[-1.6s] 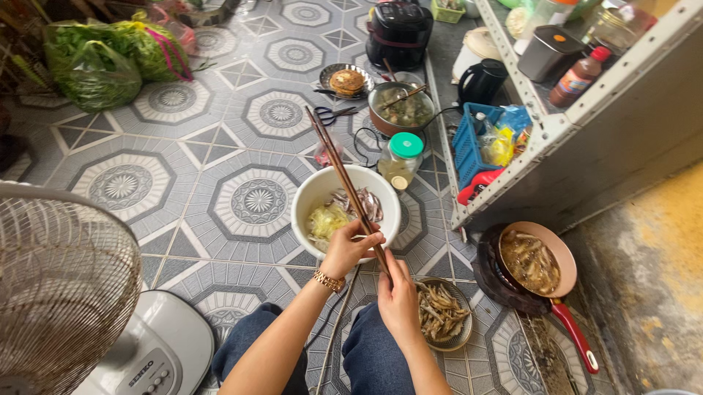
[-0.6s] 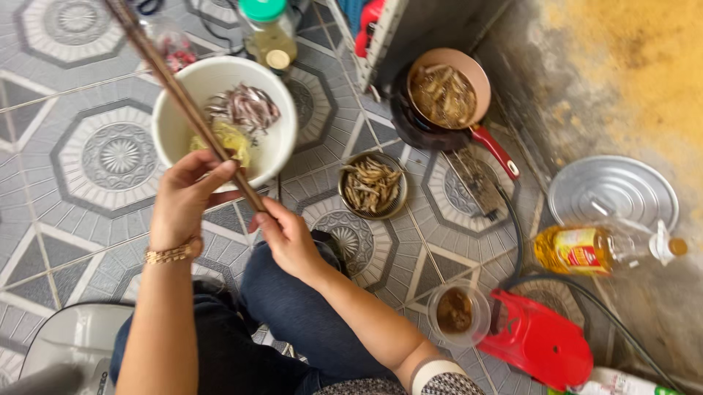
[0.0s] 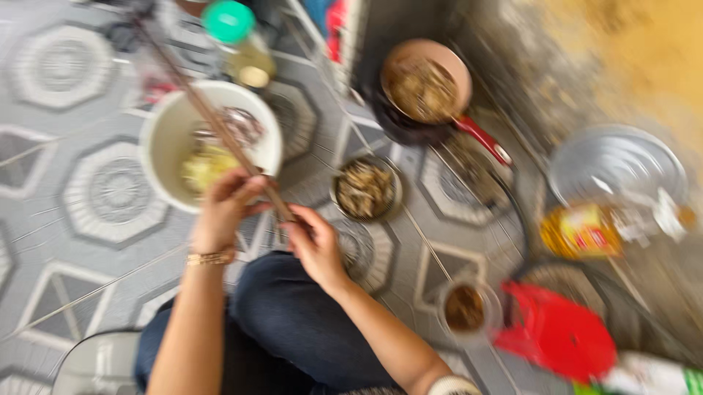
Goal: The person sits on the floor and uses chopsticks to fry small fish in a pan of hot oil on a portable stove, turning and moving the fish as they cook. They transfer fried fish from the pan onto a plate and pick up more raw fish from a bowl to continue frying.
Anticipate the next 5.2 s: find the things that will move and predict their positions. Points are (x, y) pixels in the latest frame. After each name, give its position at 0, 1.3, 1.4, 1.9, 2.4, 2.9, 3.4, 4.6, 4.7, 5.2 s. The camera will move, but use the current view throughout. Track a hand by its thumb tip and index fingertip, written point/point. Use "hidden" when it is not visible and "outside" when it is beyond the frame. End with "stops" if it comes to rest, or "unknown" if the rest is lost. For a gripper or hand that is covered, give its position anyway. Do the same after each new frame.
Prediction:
long wooden chopsticks: (215, 123) (298, 166) (323, 169) (453, 168) (457, 132) (447, 121) (442, 89) (464, 159) (464, 158) (414, 221)
left hand: (257, 181)/(262, 176) (304, 186)/(310, 179) (307, 189)/(312, 179) (313, 190)/(319, 183) (312, 197)/(319, 190) (313, 199)/(320, 192) (320, 204)/(326, 198) (307, 198)/(314, 192) stops
right hand: (289, 226)/(286, 207) (333, 203)/(325, 195) (352, 200)/(343, 191) (475, 182)/(463, 176) (472, 133)/(465, 129) (455, 115)/(450, 113) (452, 77)/(446, 79) (499, 179)/(489, 175) (502, 182)/(492, 177) (423, 223)/(420, 219)

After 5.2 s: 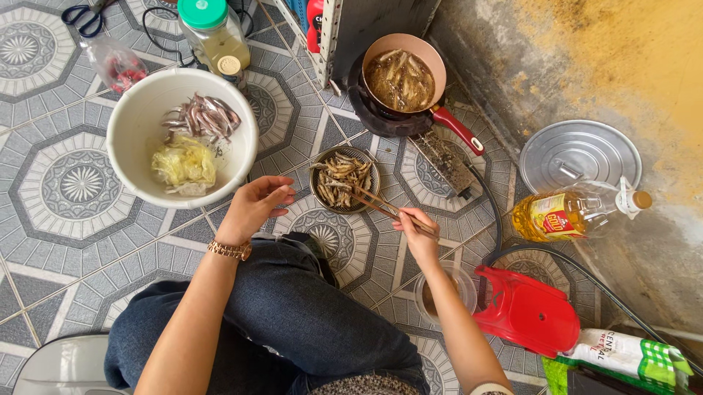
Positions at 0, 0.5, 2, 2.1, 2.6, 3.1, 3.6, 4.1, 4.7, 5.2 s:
long wooden chopsticks: (393, 212) (399, 214) (389, 189) (392, 194) (389, 194) (412, 216) (409, 211) (395, 187) (458, 132) (442, 120)
left hand: (285, 188)/(291, 183) (289, 189)/(295, 183) (292, 190)/(297, 183) (292, 190)/(297, 183) (287, 188)/(293, 182) (284, 185)/(289, 179) (260, 175)/(267, 167) (239, 169)/(246, 158) (287, 173)/(293, 165) (284, 180)/(290, 172)
right hand: (402, 214)/(399, 210) (413, 216)/(410, 214) (395, 190)/(392, 184) (398, 195)/(394, 192) (407, 194)/(402, 195) (426, 214)/(421, 216) (419, 210)/(414, 210) (416, 197)/(410, 192) (475, 137)/(469, 133) (449, 122)/(446, 119)

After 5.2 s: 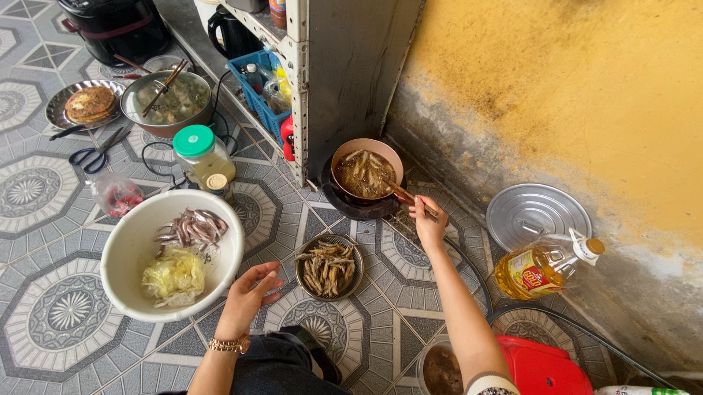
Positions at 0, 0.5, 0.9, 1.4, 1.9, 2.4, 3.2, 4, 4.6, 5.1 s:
long wooden chopsticks: (411, 199) (409, 200) (408, 199) (419, 196) (412, 192) (416, 192) (409, 196) (406, 196) (395, 177) (399, 171)
left hand: (272, 275)/(277, 267) (274, 277)/(279, 267) (274, 276)/(280, 267) (278, 277)/(284, 267) (278, 277)/(284, 268) (279, 279)/(285, 270) (282, 280)/(288, 271) (285, 280)/(290, 271) (288, 283)/(293, 275) (295, 290)/(301, 281)
right hand: (417, 199)/(415, 197) (410, 196)/(408, 193) (408, 194)/(405, 193) (425, 196)/(423, 194) (418, 193)/(416, 192) (420, 195)/(418, 192) (417, 196)/(415, 194) (409, 195)/(407, 193) (405, 173)/(401, 174) (411, 169)/(408, 169)

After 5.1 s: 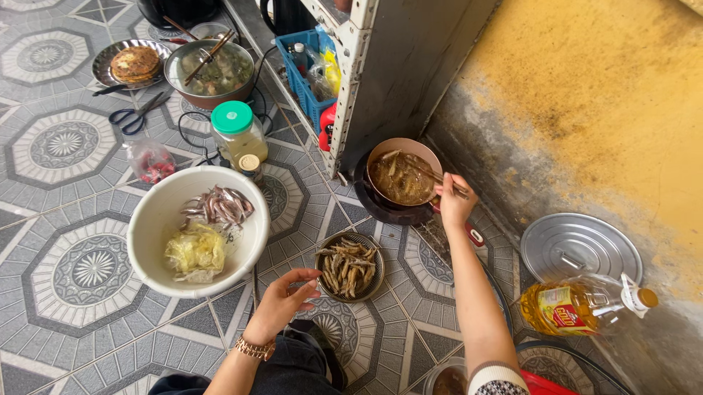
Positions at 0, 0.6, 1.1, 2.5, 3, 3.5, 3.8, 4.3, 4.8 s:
long wooden chopsticks: (434, 177) (433, 174) (435, 197) (429, 191) (427, 191) (445, 189) (441, 181) (436, 185) (430, 184)
right hand: (448, 176)/(444, 175) (449, 172)/(445, 174) (449, 198)/(445, 195) (438, 191)/(435, 187) (430, 191)/(426, 187) (459, 199)/(458, 195) (447, 193)/(448, 186) (438, 188)/(436, 183) (436, 179)/(433, 176)

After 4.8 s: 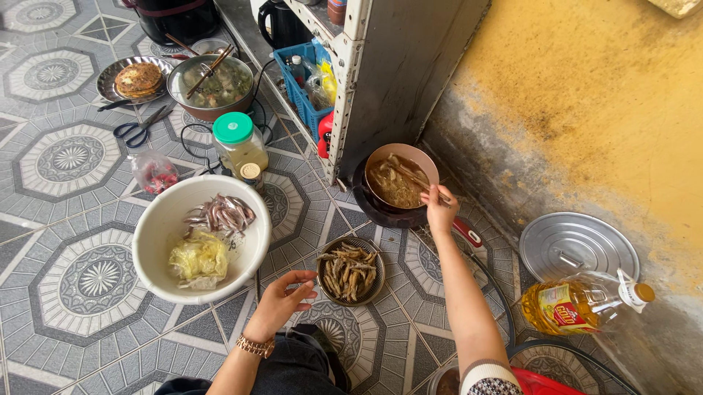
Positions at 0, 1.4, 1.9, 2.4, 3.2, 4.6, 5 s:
long wooden chopsticks: (427, 188) (446, 198) (445, 199) (435, 208) (439, 205) (432, 250) (403, 282)
right hand: (433, 183)/(430, 180) (458, 200)/(456, 197) (455, 205)/(454, 200) (447, 208)/(444, 205) (455, 210)/(451, 208) (457, 264)/(452, 259) (422, 295)/(417, 285)

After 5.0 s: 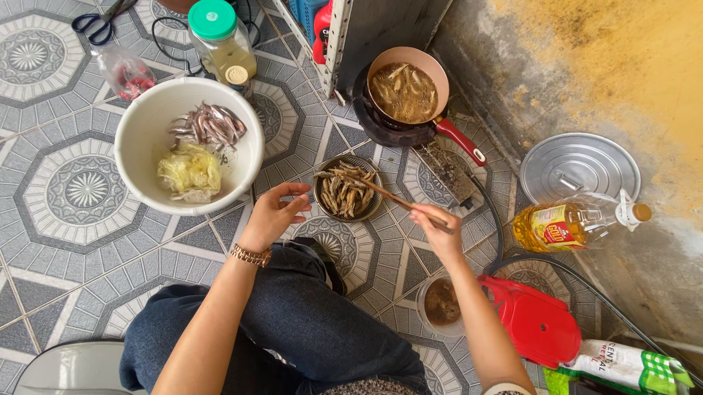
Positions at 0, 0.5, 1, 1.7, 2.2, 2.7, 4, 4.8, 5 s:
long wooden chopsticks: (400, 202) (463, 149) (449, 127) (436, 113) (426, 117) (424, 126) (420, 119) (421, 117) (426, 119)
left hand: (305, 198)/(310, 190) (302, 200)/(307, 192) (291, 202)/(296, 195) (289, 200)/(294, 193) (292, 198)/(296, 191) (295, 200)/(300, 193) stops
right hand: (417, 214)/(414, 205) (488, 157)/(482, 154) (474, 115)/(467, 123) (465, 115)/(456, 116) (438, 118)/(434, 116) (438, 125)/(433, 124) (450, 122)/(449, 126) (459, 116)/(447, 124) (473, 122)/(461, 130)

